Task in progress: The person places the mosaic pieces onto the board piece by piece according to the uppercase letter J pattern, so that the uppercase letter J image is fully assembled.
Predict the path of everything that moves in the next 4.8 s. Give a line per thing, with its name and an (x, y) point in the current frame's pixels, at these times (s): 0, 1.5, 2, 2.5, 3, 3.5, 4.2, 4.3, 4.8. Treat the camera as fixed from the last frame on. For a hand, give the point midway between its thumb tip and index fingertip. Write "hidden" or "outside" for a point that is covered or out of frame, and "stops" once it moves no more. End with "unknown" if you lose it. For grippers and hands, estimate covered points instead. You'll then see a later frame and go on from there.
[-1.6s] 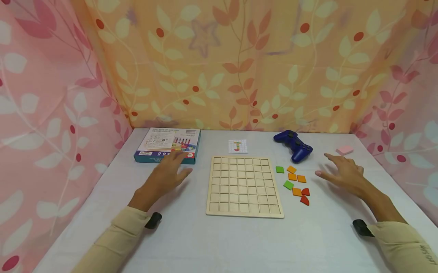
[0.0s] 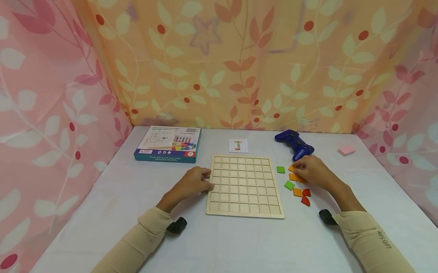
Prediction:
orange square tile: (292, 168) (257, 166) (238, 165) (232, 165) stops
right hand: (293, 171) (257, 168) (237, 167) (232, 167) (231, 168) (232, 167) (242, 167) (249, 167) (281, 174)

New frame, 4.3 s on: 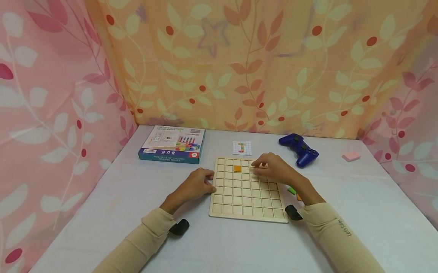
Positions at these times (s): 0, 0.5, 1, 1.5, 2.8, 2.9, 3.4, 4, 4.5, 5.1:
orange square tile: hidden hidden (297, 181) (295, 180) (254, 169) stops
right hand: (252, 169) (284, 178) (295, 184) (293, 183) (255, 171) (254, 170) (253, 170) (262, 170) (282, 174) (284, 176)

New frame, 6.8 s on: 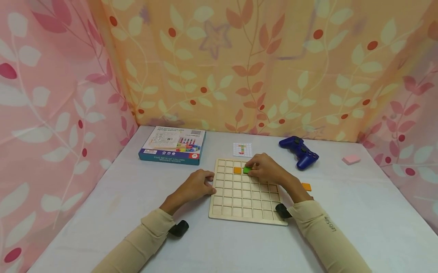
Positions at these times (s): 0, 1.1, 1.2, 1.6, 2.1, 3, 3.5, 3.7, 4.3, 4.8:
orange square tile: (307, 187) hidden hidden hidden (305, 185) (295, 182) (269, 178) (260, 177) (247, 177) (246, 178)
right hand: (246, 171) (258, 172) (263, 173) (287, 178) (300, 186) (292, 184) (267, 179) (259, 178) (244, 180) (243, 179)

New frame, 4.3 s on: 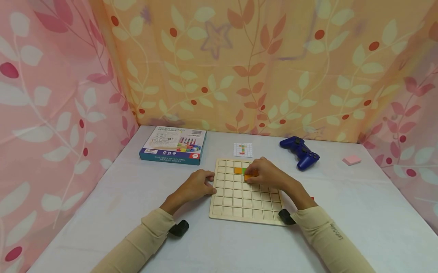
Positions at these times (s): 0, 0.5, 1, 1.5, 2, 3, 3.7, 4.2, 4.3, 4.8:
green square tile: (293, 193) (293, 193) (293, 193) (293, 193) (293, 192) (269, 185) (249, 185) stops
right hand: (245, 180) (244, 180) (258, 180) (284, 188) (291, 194) (266, 186) (246, 187) (244, 188) (245, 189) (263, 189)

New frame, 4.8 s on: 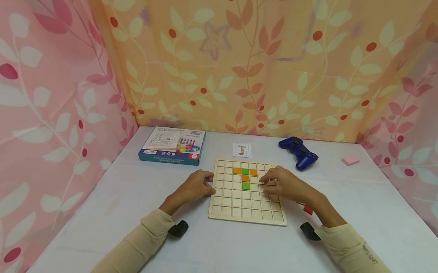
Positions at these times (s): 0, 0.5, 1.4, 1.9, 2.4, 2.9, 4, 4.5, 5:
orange square tile: (300, 201) (300, 201) (299, 199) (281, 194) (260, 191) (248, 192) stops
right hand: (262, 189) (285, 193) (296, 202) (279, 196) (258, 195) (246, 196) (263, 193) (295, 193) (309, 201)

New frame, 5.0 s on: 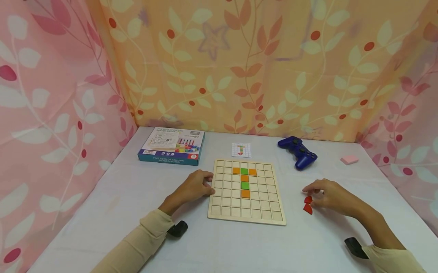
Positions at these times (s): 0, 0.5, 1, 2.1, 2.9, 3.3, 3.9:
red quarter-circle tile: (308, 199) (311, 199) (311, 199) (263, 197) (246, 201) stops
right hand: (308, 201) (309, 201) (310, 203) (259, 201) (244, 205) (244, 204) (251, 203)

